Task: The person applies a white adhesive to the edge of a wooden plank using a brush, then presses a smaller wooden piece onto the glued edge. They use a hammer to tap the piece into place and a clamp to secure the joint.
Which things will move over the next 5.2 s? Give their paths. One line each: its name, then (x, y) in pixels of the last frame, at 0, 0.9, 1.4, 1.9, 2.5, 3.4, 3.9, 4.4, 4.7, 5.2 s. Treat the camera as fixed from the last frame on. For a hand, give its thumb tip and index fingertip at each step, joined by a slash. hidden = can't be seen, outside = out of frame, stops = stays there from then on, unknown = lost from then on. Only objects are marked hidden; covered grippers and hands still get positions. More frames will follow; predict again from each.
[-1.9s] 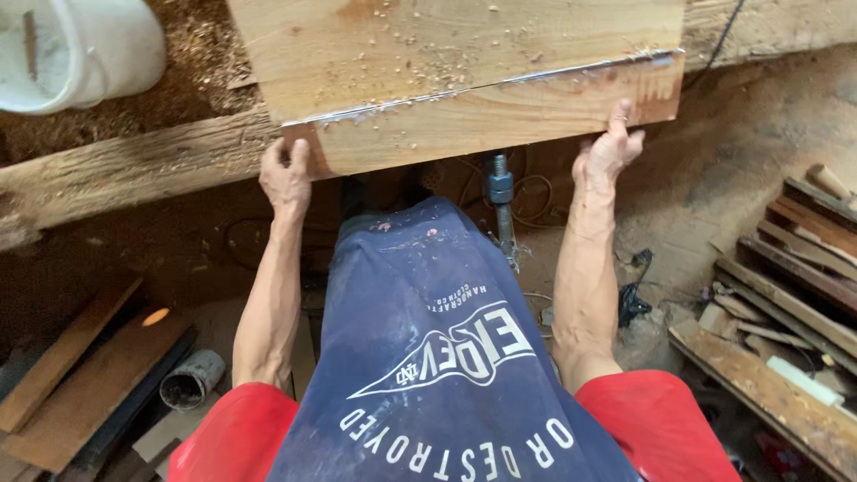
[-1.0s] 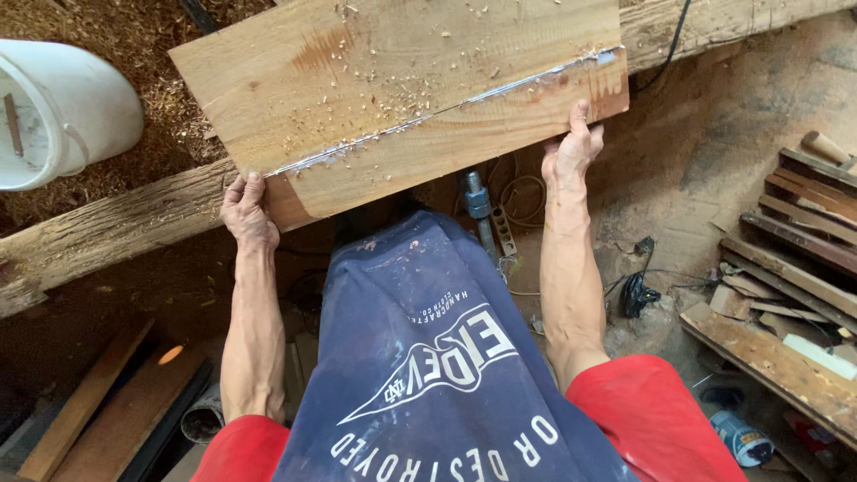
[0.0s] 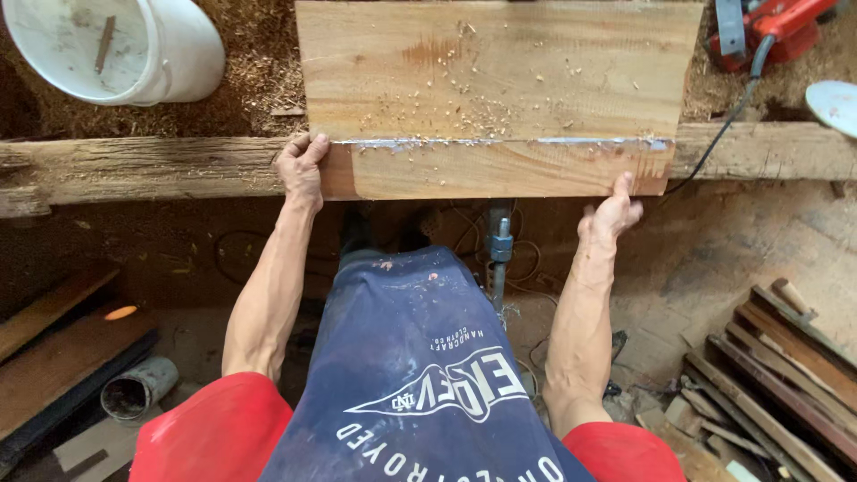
narrow wooden plank: (495, 170) (484, 145) (501, 133) (488, 146) (491, 156) (497, 147) (491, 153) (498, 152) (495, 146) (497, 153)
left hand: (322, 134)/(319, 130) (316, 127)/(314, 124) (328, 127)/(324, 125) (313, 124)/(308, 123) (314, 123)/(313, 115) (312, 120)/(310, 111) (310, 114)/(308, 104) (310, 119)/(309, 110) (313, 119)/(313, 111) (323, 124)/(322, 118)
right hand: (633, 176)/(640, 185) outside outside outside outside outside (547, 184)/(547, 190) (549, 176)/(557, 173) (563, 151)/(593, 143) outside

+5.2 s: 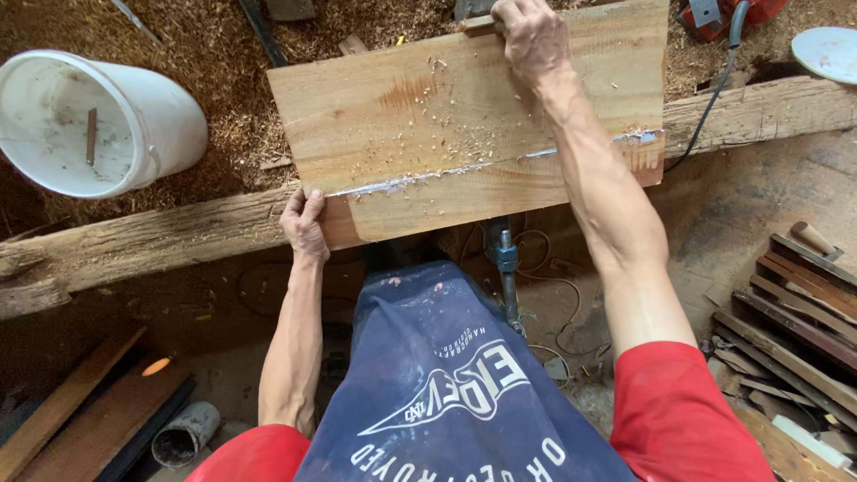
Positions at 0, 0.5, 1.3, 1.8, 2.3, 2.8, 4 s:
narrow wooden plank: (490, 191) (482, 188) (489, 191) (490, 191) (492, 189) (487, 191) (467, 211)
small wooden block: (482, 23) (479, 22) (473, 21) (474, 19) (472, 21) hidden (429, 13)
long flat wood block: (291, 8) (291, 8) (291, 8) (291, 8) (291, 8) (291, 8) (313, 119)
left hand: (317, 191)/(314, 182) (309, 187)/(304, 177) (317, 188)/(313, 178) (317, 189)/(313, 179) (319, 188)/(314, 177) (321, 190)/(314, 177) (265, 171)/(265, 140)

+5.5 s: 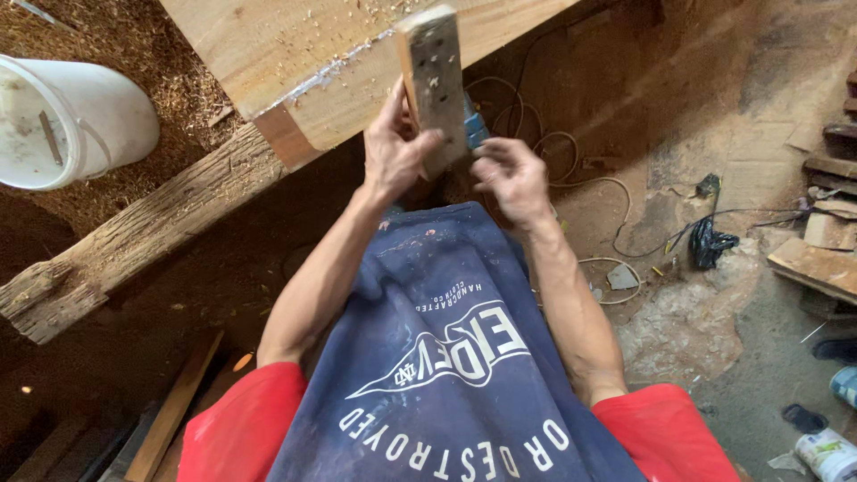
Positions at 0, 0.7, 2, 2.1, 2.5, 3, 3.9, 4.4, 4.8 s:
long flat wood block: (434, 88) (436, 78) (438, 69) (439, 70) (445, 71) (450, 68) (432, 62) (435, 63) (430, 71)
metal bar clamp with screw handle: (478, 137) (464, 149) (452, 139) (454, 142) (460, 150) (468, 140) (457, 143) (448, 137) (443, 140)
left hand: (441, 130)/(409, 71) (412, 107)/(425, 72) (420, 96)/(428, 59) (420, 98)/(428, 60) (424, 99)/(430, 60) (427, 97)/(432, 58) (415, 87)/(427, 52) (418, 90)/(431, 55) (354, 90)/(335, 69)
right hand: (487, 159)/(495, 140) (495, 177)/(490, 174) (532, 206)/(534, 186) (533, 193)/(536, 176) (438, 222)/(431, 203) (535, 224)/(541, 197) (453, 207)/(453, 199) (458, 229)/(468, 204) (454, 228)/(466, 208)

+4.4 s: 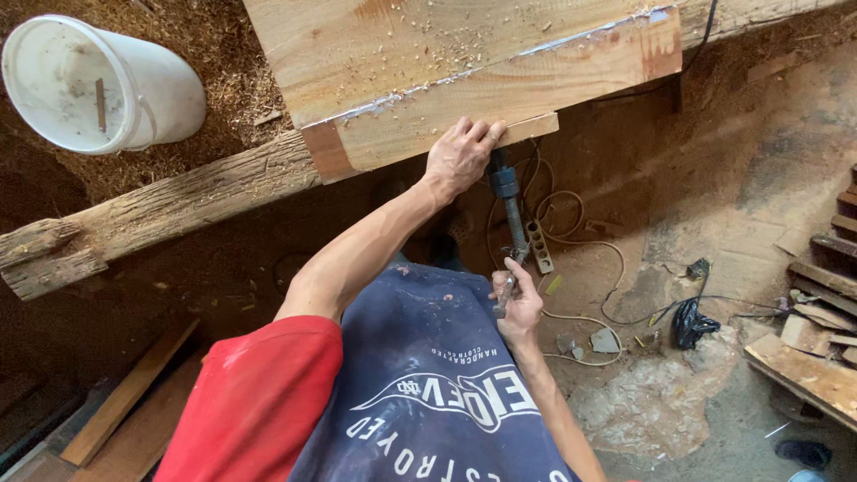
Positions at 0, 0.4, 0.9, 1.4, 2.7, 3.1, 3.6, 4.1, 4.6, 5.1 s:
metal bar clamp with screw handle: (510, 204) (506, 207) (512, 208) (513, 213) (515, 209) (522, 205) (524, 211) (522, 209) (514, 200) (529, 189)
left hand: (481, 150)/(501, 123) (428, 141)/(414, 120) (315, 111)/(323, 131) (319, 113)/(324, 128) (322, 107)/(327, 117) (322, 109)/(328, 124) (321, 112)/(328, 128) (322, 114)/(328, 131) (308, 115)/(324, 135) (299, 116)/(317, 117)
right hand: (494, 282)/(506, 261) (491, 282)/(507, 266) (505, 276)/(518, 262) (571, 259)/(555, 261) (561, 233)/(584, 211) (546, 212)/(550, 218) (502, 232)/(493, 231) (474, 249)/(469, 262) (465, 257)/(455, 263) (225, 42)/(238, 36)

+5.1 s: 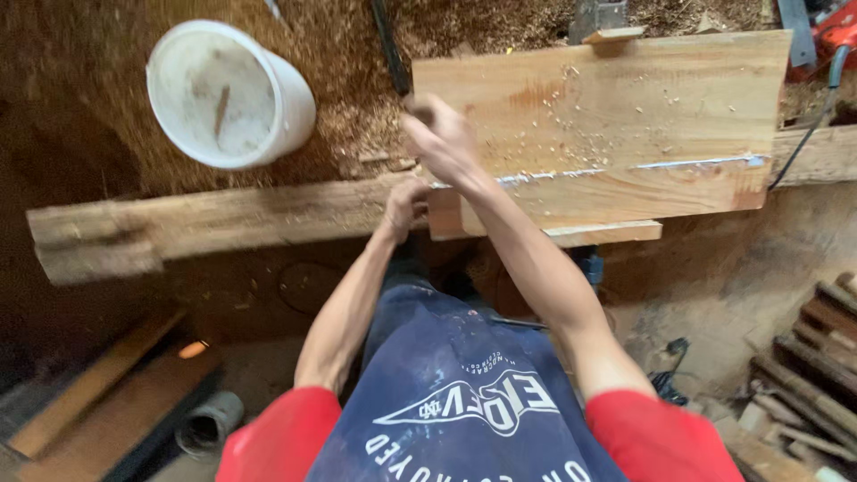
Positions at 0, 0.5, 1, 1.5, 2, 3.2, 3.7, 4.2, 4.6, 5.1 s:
claw hammer: (388, 47) outside (526, 224) (524, 257) (547, 245) (773, 181) (692, 200) (525, 243) (462, 140) (340, 63)
left hand: (425, 182)/(436, 183) (435, 203)/(439, 200) (437, 195)/(443, 188) (447, 201)/(452, 201) (452, 194)/(454, 194) (453, 190)/(453, 190) (451, 191)/(454, 196) (441, 196)/(444, 188) (420, 187)/(438, 188) (476, 240)/(472, 227)
right hand: (412, 121)/(415, 112) (361, 40)/(392, 27) (520, 249)/(517, 226) (528, 279)/(537, 258) (560, 276)/(572, 256) (792, 213)/(802, 200) (710, 250)/(715, 235) (544, 278)/(548, 264) (477, 187)/(476, 154) (533, 244)/(543, 234)

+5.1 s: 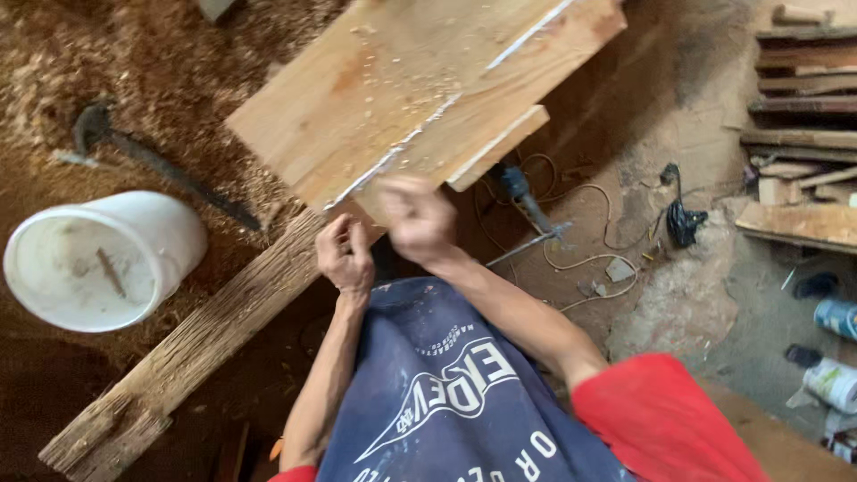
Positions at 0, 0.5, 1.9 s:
long flat wood block: (498, 147) (527, 113) (532, 108)
metal bar clamp with screw handle: (528, 202) (538, 175) (552, 170)
left hand: (359, 222)/(348, 213) (517, 160)/(541, 134) (524, 152)/(536, 129)
right hand: (391, 197)/(390, 184) (515, 227)/(524, 217) (555, 236)/(556, 231)

